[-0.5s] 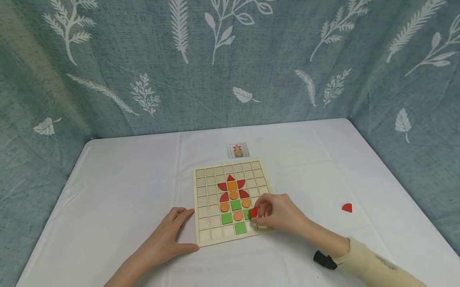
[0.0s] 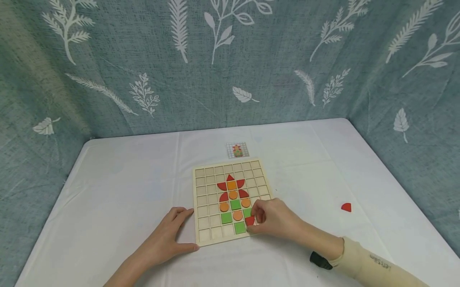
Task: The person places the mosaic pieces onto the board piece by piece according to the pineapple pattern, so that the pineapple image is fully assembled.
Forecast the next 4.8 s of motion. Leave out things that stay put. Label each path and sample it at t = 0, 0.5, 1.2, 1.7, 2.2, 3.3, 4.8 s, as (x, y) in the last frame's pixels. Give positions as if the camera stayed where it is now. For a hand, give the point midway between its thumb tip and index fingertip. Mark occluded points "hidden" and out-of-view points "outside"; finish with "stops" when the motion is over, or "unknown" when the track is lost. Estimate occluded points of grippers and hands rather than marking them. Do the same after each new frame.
red quarter-circle mosaic piece: (346, 207) (346, 207) (346, 207) (346, 207) (346, 207) (346, 206) (291, 198)
right hand: (242, 222) (242, 223) (243, 222) (243, 221) (268, 205) (330, 204) (279, 198)

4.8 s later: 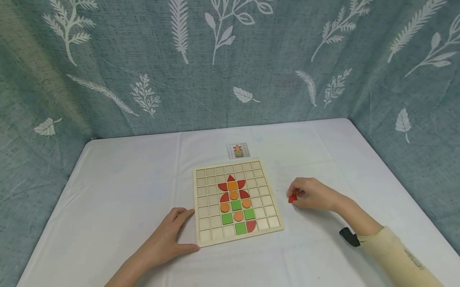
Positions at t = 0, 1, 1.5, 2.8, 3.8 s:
red quarter-circle mosaic piece: (293, 199) (292, 199) (290, 197) (270, 204) (227, 227)
right hand: (280, 199) (283, 195) (280, 198) (263, 203) (222, 226)

